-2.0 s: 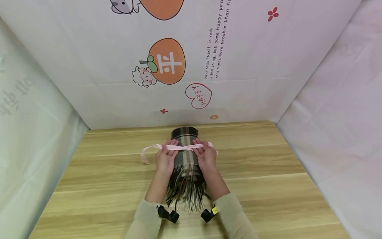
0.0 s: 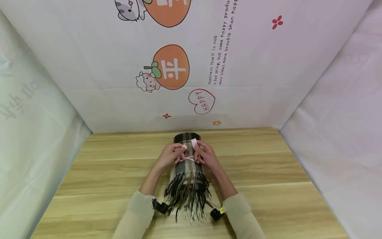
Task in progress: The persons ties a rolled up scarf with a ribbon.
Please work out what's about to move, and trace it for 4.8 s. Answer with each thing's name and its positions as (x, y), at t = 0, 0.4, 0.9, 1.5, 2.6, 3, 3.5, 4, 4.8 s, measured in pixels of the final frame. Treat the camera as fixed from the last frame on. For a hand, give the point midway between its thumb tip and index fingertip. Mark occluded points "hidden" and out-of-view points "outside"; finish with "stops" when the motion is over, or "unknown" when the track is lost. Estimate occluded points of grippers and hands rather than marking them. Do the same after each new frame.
pink ribbon: (189, 157) (188, 146) (188, 146) (191, 149) stops
right hand: (196, 144) (194, 143) (192, 145) (198, 147) (197, 151) (193, 154) (196, 149) (194, 147) (200, 150)

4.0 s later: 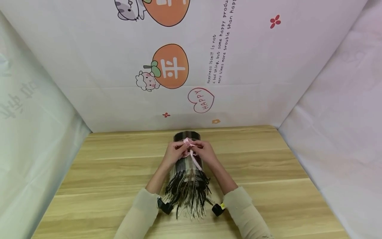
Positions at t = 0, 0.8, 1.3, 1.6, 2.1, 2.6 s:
right hand: (194, 146) (200, 149) (203, 147) (205, 144) (208, 144) (214, 147)

